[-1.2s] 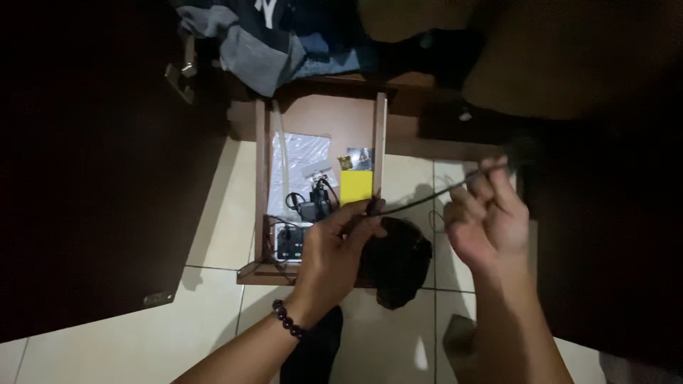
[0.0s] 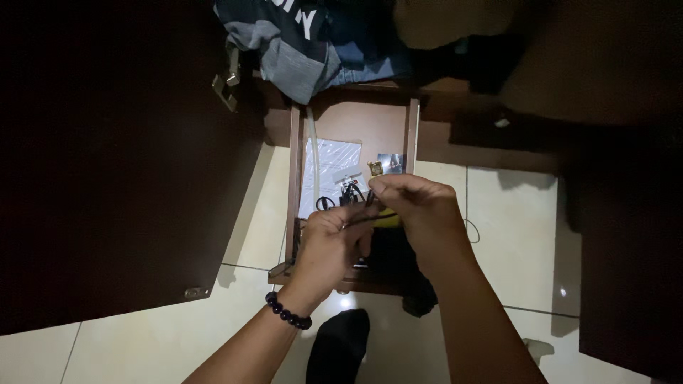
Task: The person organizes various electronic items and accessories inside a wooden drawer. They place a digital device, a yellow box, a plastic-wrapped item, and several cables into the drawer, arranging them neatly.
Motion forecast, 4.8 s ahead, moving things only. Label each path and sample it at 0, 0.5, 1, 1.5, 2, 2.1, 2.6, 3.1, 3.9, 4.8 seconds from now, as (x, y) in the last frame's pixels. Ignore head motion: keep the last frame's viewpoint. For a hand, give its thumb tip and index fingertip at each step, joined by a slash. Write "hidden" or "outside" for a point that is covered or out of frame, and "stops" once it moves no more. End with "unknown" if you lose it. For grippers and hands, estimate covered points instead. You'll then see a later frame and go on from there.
black audio cable with silver plug: (369, 212) (374, 217) (371, 214) (371, 215) (372, 214) (372, 212) (380, 203) (338, 129) (394, 207) (398, 206)
left hand: (370, 224)/(383, 211) (375, 229)/(387, 216) (372, 228)/(386, 213) (376, 227)/(387, 210) (378, 226)/(386, 215) (379, 224)/(385, 218) (357, 242)/(382, 198) (279, 122)/(284, 76) (382, 198)/(405, 203) (385, 205)/(395, 197)
right hand: (378, 187)/(374, 183) (386, 180)/(376, 194) (386, 193)/(375, 189) (386, 187)/(373, 189) (388, 191)/(378, 185) (383, 203)/(379, 184) (475, 193)/(509, 158) (399, 222)/(393, 211) (421, 217)/(414, 220) (454, 183)/(441, 200)

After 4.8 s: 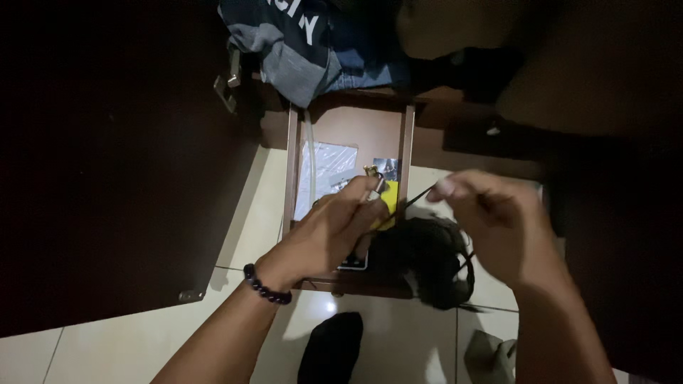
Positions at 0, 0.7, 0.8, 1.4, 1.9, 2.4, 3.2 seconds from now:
black audio cable with silver plug: (391, 209) (361, 152) (365, 176) (360, 149) (382, 225) (369, 196) (348, 224)
left hand: (378, 208)/(387, 200) (364, 147)/(374, 126) (365, 168)/(376, 156) (336, 127)/(373, 128) (375, 220)/(378, 231) (353, 173)/(359, 202) (348, 225)/(355, 224)
right hand: (444, 187)/(432, 203) (370, 238)/(366, 229) (386, 238)/(387, 234) (375, 199)/(358, 203) (403, 235)/(394, 240) (400, 192)/(377, 192) (360, 230)/(360, 222)

